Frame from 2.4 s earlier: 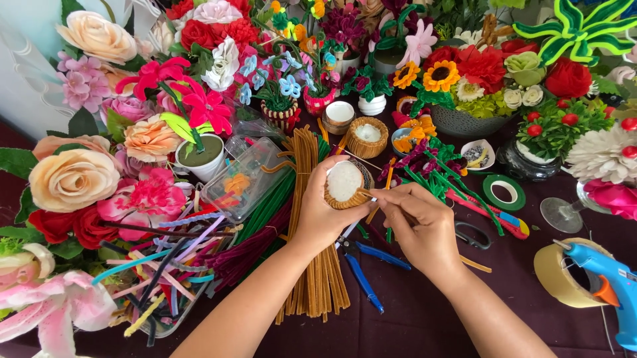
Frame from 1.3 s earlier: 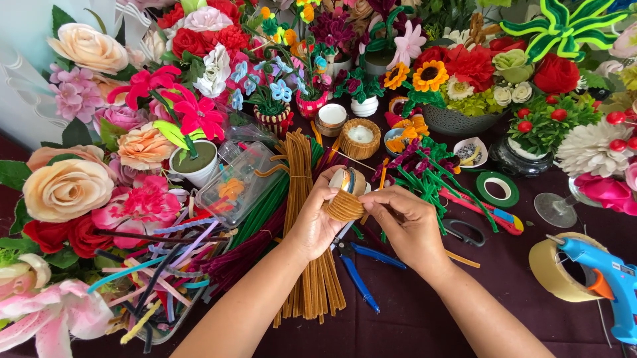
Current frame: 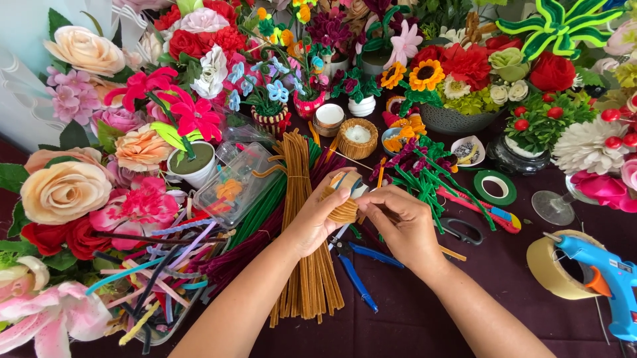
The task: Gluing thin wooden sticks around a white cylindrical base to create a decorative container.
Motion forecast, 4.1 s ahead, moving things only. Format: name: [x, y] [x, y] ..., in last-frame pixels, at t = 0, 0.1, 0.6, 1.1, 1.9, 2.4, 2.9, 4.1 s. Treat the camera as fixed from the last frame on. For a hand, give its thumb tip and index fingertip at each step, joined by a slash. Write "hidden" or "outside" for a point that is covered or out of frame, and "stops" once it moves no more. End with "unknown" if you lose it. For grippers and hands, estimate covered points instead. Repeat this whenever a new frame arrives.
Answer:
white cylindrical base wrapped in brown stems: [344, 197] [345, 198] [344, 196] [344, 199] [331, 185] [314, 175] [327, 186] [338, 193]
blue-handled cutting pliers: [356, 260] [356, 260] [356, 260] [356, 260] [356, 260] [361, 252] [362, 230] [364, 227]
single brown pipe cleaner: [413, 231] [414, 229] [413, 224] [417, 223] [404, 197] [390, 171] [399, 181] [415, 186]
left hand: [348, 190]/[352, 170] [347, 190]/[351, 171] [336, 187]/[349, 172] [344, 187]/[350, 183] [330, 176]/[335, 167] [306, 168]/[318, 161] [328, 183]/[327, 166] [338, 190]/[334, 170]
right hand: [362, 203]/[355, 203] [362, 203]/[356, 203] [364, 199]/[361, 205] [363, 202]/[354, 203] [350, 222]/[357, 220] [355, 265]/[366, 235] [360, 231]/[359, 209] [359, 221]/[356, 243]

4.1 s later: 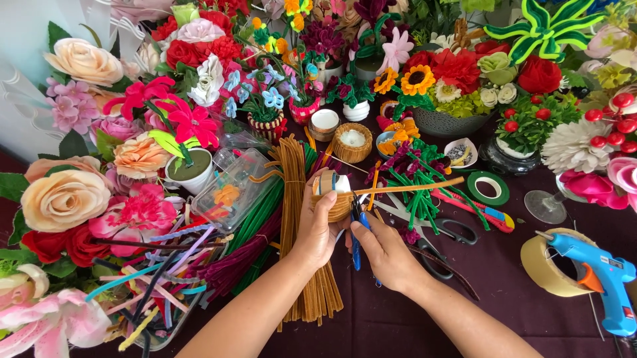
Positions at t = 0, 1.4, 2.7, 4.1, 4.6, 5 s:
white cylindrical base wrapped in brown stems: [333, 196] [340, 198] [348, 201] [334, 192] [341, 198] [344, 200]
blue-handled cutting pliers: [359, 229] [347, 264] stops
single brown pipe cleaner: [408, 188] [397, 238] [397, 238] [412, 225] [430, 230] [430, 233]
left hand: [333, 193]/[330, 174] [344, 206]/[329, 171] [357, 215]/[346, 174] [360, 209]/[334, 164] [353, 212]/[354, 173] [353, 218]/[359, 180]
right hand: [355, 223]/[352, 245] [371, 208]/[362, 202] [359, 210]/[356, 207] [374, 205]/[368, 202] [373, 213]/[364, 213] [373, 215]/[362, 214]

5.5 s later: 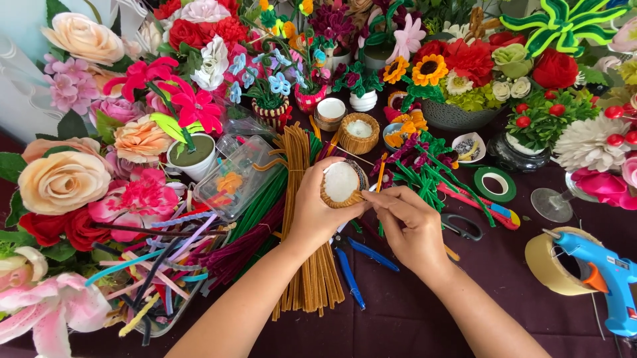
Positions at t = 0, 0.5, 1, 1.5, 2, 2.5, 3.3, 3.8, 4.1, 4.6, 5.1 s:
white cylindrical base wrapped in brown stems: [342, 183] [349, 187] [350, 192] [350, 192] [353, 193] [353, 194] [333, 183] [324, 178] [332, 183] [339, 189] [337, 185]
blue-handled cutting pliers: [351, 257] [351, 257] [351, 257] [351, 257] [351, 257] [351, 257] [351, 257] [374, 222] stops
single brown pipe cleaner: [410, 225] [408, 222] [407, 222] [409, 221] [407, 219] [404, 200] [398, 174] [381, 148] [401, 169] [418, 172] [398, 213]
left hand: [365, 205]/[341, 155] [358, 194]/[346, 168] [345, 191]/[347, 170] [349, 188]/[347, 170] [350, 186]/[352, 170] [354, 192]/[358, 178] [325, 170]/[339, 168] [317, 163]/[321, 163] [335, 182]/[327, 160] [347, 192]/[337, 164] [346, 188]/[333, 162]
right hand: [378, 202]/[362, 197] [375, 203]/[363, 194] [373, 204]/[361, 197] [369, 205]/[362, 204] [376, 201]/[367, 198] [374, 203]/[366, 198] [340, 295]/[363, 237] [373, 236]/[364, 218] [366, 222]/[357, 228] [366, 218]/[362, 238] [361, 218]/[361, 240]

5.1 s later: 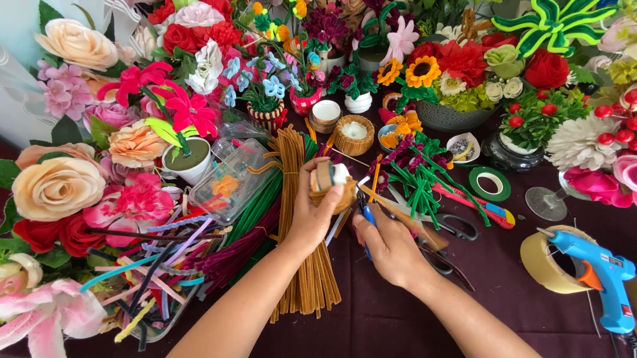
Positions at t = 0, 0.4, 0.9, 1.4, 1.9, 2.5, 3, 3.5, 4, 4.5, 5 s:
white cylindrical base wrapped in brown stems: [332, 186] [314, 177] [347, 195] [349, 194] [350, 194] [337, 187] [337, 183] [340, 190] [345, 193] [345, 194] [337, 186]
blue-handled cutting pliers: [367, 219] [350, 261] stops
single brown pipe cleaner: [400, 213] [400, 213] hidden hidden hidden [376, 201] [391, 190] [404, 210] [404, 216] [403, 215] [387, 208]
left hand: [341, 189]/[328, 163] [311, 173]/[304, 157] [359, 207]/[347, 167] [363, 210]/[348, 167] [360, 210]/[348, 166] [330, 174]/[333, 160] [366, 207]/[334, 158] [349, 210]/[350, 160] [350, 208]/[359, 172] [351, 210]/[358, 171] [361, 211]/[338, 166]
right hand: [357, 218]/[357, 240] [336, 269]/[357, 240] [374, 203]/[366, 203] [372, 202]/[370, 203] [367, 207]/[365, 202] [379, 212]/[380, 203] [388, 188]/[381, 187] [375, 205]/[368, 205] [373, 209]/[367, 211] [372, 208]/[364, 210] [369, 204]/[360, 203]

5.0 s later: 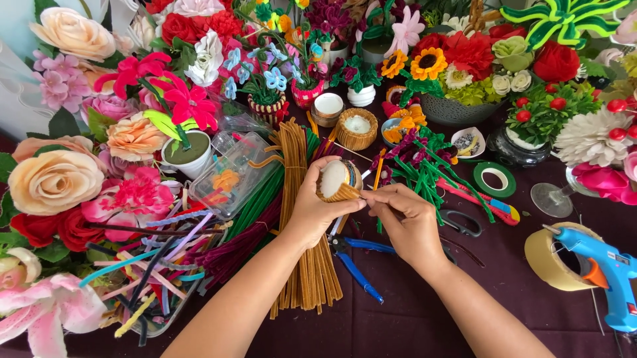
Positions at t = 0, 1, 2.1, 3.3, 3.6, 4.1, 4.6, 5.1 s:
white cylindrical base wrapped in brown stems: [338, 181] [348, 191] [330, 178] [339, 185] [325, 175] [334, 177] [351, 190] [351, 185]
blue-handled cutting pliers: [354, 257] [354, 257] [367, 216] [366, 215] [360, 226] [356, 257] stops
single brown pipe cleaner: [390, 204] [386, 202] [364, 169] [384, 177] [377, 201] hidden hidden hidden
left hand: [363, 206]/[340, 160] [359, 191]/[357, 174] [333, 169]/[322, 158] [343, 178]/[332, 162] [329, 169]/[315, 154] [335, 175]/[327, 154] [359, 195]/[349, 160] [367, 200]/[346, 161]
right hand: [371, 200]/[362, 198] [368, 199]/[363, 201] [362, 217]/[353, 211] [362, 207]/[354, 227] [350, 233]/[359, 224] [370, 205]/[365, 201] [376, 194]/[370, 196] [377, 194]/[373, 196]

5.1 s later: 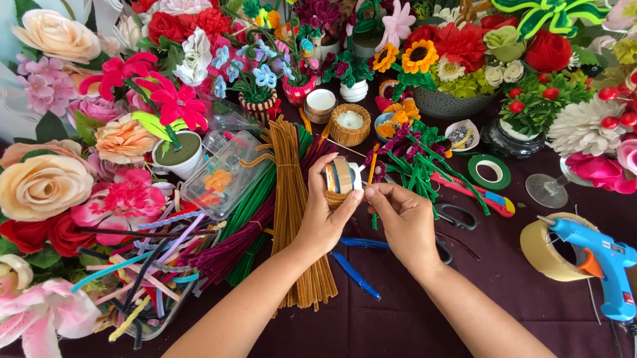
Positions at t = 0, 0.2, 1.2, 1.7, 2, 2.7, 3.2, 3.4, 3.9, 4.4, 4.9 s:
white cylindrical base wrapped in brown stems: [343, 182] [344, 182] [328, 174] [340, 179] [346, 188] [343, 191] [345, 195] [344, 193] [341, 188] [348, 197] [350, 201]
single brown pipe cleaner: hidden hidden [362, 191] [382, 177] [367, 183] [360, 187] [360, 190] [360, 190] [378, 208] [368, 222] [369, 229]
left hand: [360, 196]/[338, 158] [363, 198]/[339, 156] [318, 162]/[320, 142] [356, 194]/[339, 160] [369, 207]/[353, 164] [359, 192]/[351, 168] [354, 191]/[353, 178] [355, 189]/[349, 172] [358, 192]/[345, 167] [370, 215]/[358, 180] [370, 223]/[362, 181]
right hand: [370, 190]/[366, 192] [359, 192]/[358, 189] [367, 200]/[364, 191] [383, 181]/[387, 169] [369, 195]/[373, 185] [362, 202]/[359, 199] [360, 207]/[357, 203] [361, 206]/[360, 200] [360, 204]/[360, 201] [371, 199]/[365, 198] [369, 206]/[362, 204]

